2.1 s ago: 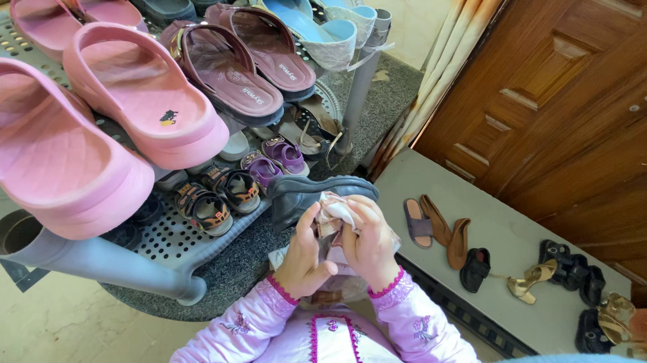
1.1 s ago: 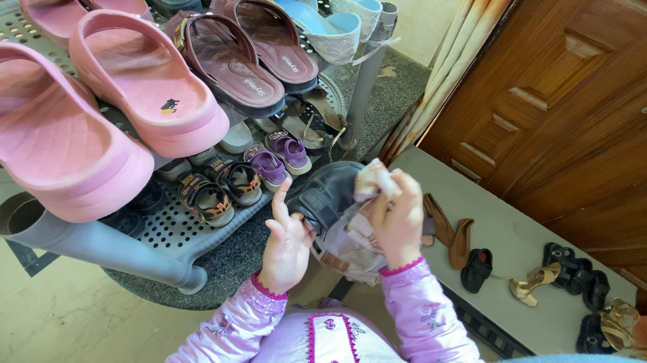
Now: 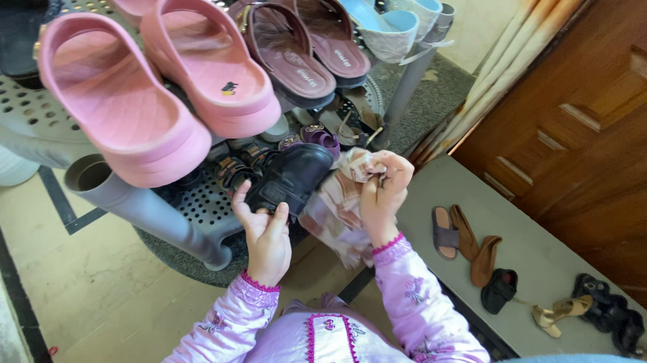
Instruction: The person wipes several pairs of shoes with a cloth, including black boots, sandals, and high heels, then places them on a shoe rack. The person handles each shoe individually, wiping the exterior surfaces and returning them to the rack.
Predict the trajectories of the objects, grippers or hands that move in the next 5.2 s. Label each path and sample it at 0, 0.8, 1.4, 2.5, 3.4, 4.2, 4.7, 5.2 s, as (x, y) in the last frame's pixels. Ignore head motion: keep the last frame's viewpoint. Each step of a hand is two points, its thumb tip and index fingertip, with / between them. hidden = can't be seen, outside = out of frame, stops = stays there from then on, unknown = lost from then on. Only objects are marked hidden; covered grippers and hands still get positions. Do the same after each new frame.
black leather strap shoe: (291, 179) (261, 185) (276, 191) (338, 164) outside outside outside outside
white and brown checked cloth: (342, 205) (318, 211) (328, 204) (311, 213) stops
left hand: (285, 207)/(249, 179) (250, 212)/(220, 191) (243, 209)/(233, 191) (285, 182)/(296, 154) (235, 78)/outside (209, 83)/outside (211, 79)/outside (309, 155)/(282, 80)
right hand: (374, 176)/(387, 156) (300, 231)/(306, 205) (303, 218)/(302, 204) (340, 225)/(381, 201) outside outside (235, 11)/outside (331, 161)/(396, 114)

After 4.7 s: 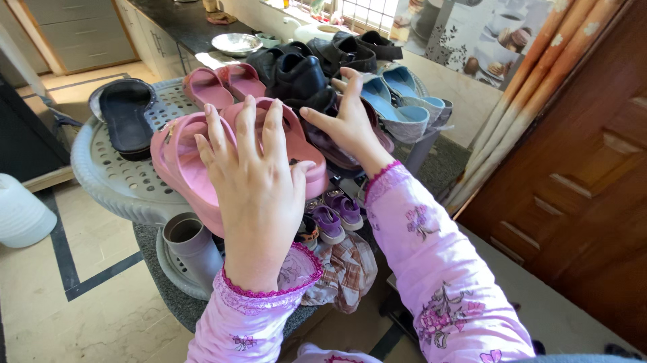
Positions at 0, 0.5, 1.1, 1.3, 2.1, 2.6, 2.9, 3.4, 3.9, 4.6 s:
black leather strap shoe: (527, 358) (527, 358) (527, 358) (527, 358) (527, 358) (527, 358) (527, 358) (527, 358) (526, 351) (559, 321)
left hand: (307, 162)/(274, 103) (380, 216)/(372, 167) (472, 333)/(488, 305) outside/(536, 339) outside (593, 357)/(616, 332) (571, 330)/(592, 307) (555, 316)/(569, 293) (534, 316)/(542, 294) (575, 329)/(584, 304)
right hand: (303, 111)/(344, 66) (379, 220)/(431, 184) (511, 338)/(568, 327) outside outside outside outside/(628, 356) (572, 359)/(574, 341) (537, 354)/(540, 330) (572, 335)/(584, 310)

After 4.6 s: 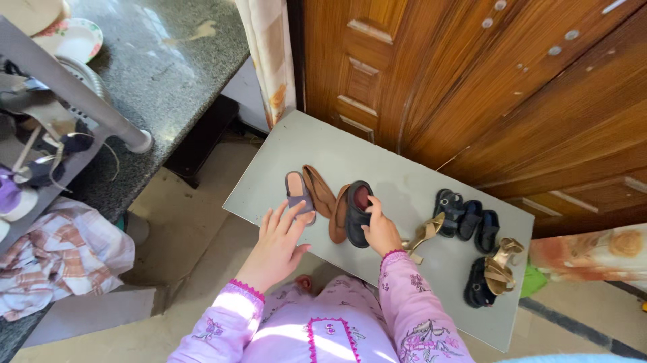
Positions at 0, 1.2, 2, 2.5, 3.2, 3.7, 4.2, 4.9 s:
black leather strap shoe: (358, 214) (104, 270) outside outside outside outside (76, 271) (155, 286)
white and brown checked cloth: (63, 257) (63, 257) (107, 227) (113, 233) (94, 269) (168, 240) (214, 283) (253, 310)
left hand: (306, 247)/(311, 215) (82, 286)/(57, 239) outside outside outside outside (90, 338)/(8, 309) (169, 357)/(146, 338)
right hand: (364, 227)/(373, 197) (110, 279)/(81, 220) (49, 268)/(81, 232) (48, 263)/(65, 222) outside (21, 306)/outside (122, 312)/(101, 314) (200, 344)/outside

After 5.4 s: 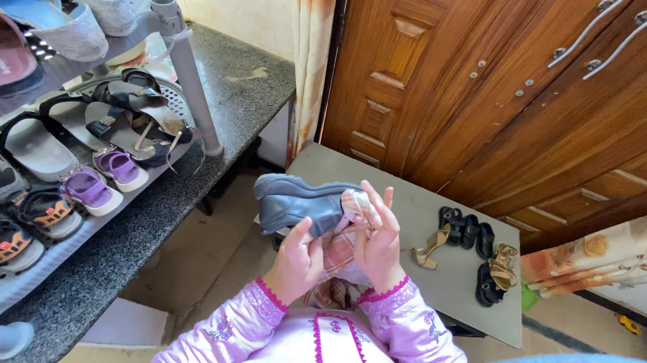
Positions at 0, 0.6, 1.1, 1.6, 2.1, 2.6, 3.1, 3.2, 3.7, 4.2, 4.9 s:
black leather strap shoe: (303, 206) (290, 181) (262, 158) (255, 169) (250, 170) (258, 176) (256, 173) (260, 174) (265, 175) (268, 168) (240, 186)
white and brown checked cloth: (346, 247) (316, 226) (271, 211) (252, 233) (257, 225) (262, 232) (273, 226) (276, 224) (282, 229) (266, 246) (260, 249)
left hand: (317, 240)/(306, 215) (278, 203)/(241, 171) (190, 182)/(203, 153) (180, 177)/(206, 158) (177, 201)/(192, 158) (196, 219)/(215, 165) (183, 220)/(216, 156) (197, 226)/(224, 160) (182, 230)/(224, 161) (151, 194)/(217, 154) (140, 239)/(190, 184)
right hand: (363, 214)/(375, 203) (335, 205)/(373, 174) (271, 212)/(263, 196) (262, 206)/(295, 164) (254, 210)/(305, 158) (262, 217)/(314, 162) (265, 246)/(281, 194) (266, 240)/(284, 190) (274, 240)/(308, 186) (253, 258)/(288, 208) (255, 255)/(279, 199)

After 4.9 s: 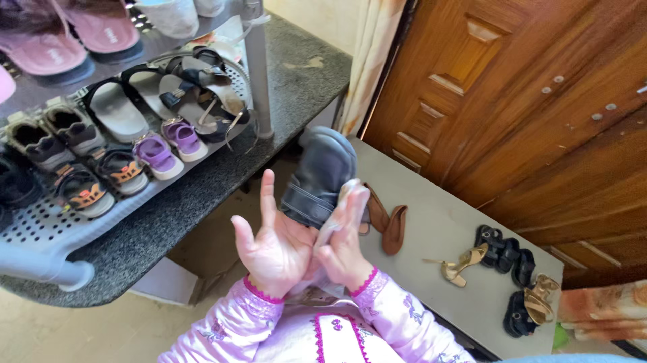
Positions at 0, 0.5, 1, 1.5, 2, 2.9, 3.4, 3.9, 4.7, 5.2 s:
black leather strap shoe: (319, 177) (233, 165) (100, 153) (55, 158) (65, 148) (85, 144) (92, 142) (92, 140) (102, 131) (128, 134)
white and brown checked cloth: (326, 242) (254, 225) (164, 171) (64, 128) (161, 156) (229, 173) (223, 170) (216, 167) (240, 172) (216, 181)
left hand: (229, 215)/(270, 168) (126, 197)/(181, 148) (55, 208)/(83, 149) (13, 218)/(37, 163) (32, 195)/(43, 151) (53, 184)/(46, 146) (57, 184)/(54, 145) (61, 181)/(60, 142) (73, 165)/(80, 128) (82, 155)/(106, 129)
right hand: (319, 246)/(349, 195) (258, 229)/(269, 183) (221, 165)/(249, 125) (176, 117)/(194, 72) (198, 158)/(199, 147) (232, 200)/(230, 198) (207, 199)/(196, 200) (239, 182)/(255, 161) (214, 177)/(232, 162) (228, 179)/(237, 161)

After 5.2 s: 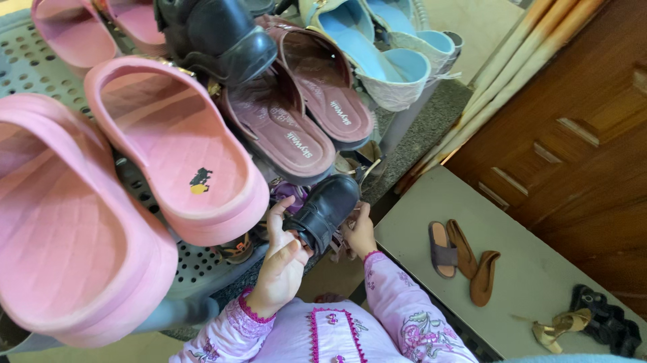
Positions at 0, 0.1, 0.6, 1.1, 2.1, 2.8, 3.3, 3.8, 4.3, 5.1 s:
black leather strap shoe: (322, 213) (327, 214) (392, 212) (486, 180) outside outside outside (300, 5) (300, 5) hidden
white and brown checked cloth: (346, 234) (348, 237) (351, 243) (356, 257) stops
left hand: (292, 244)/(290, 197) (295, 241)/(295, 195) (325, 220)/(347, 186) (444, 236)/(425, 152) (396, 181)/(364, 124) (384, 172)/(351, 105) (399, 194)/(377, 124) (403, 242)/(389, 171) (418, 300)/(428, 267) outside
right hand: (343, 223)/(355, 205) (350, 221)/(362, 203) (412, 226)/(453, 199) (495, 173)/(571, 154) outside outside (308, 4)/outside (350, 49)/outside (425, 263)/(483, 241) outside

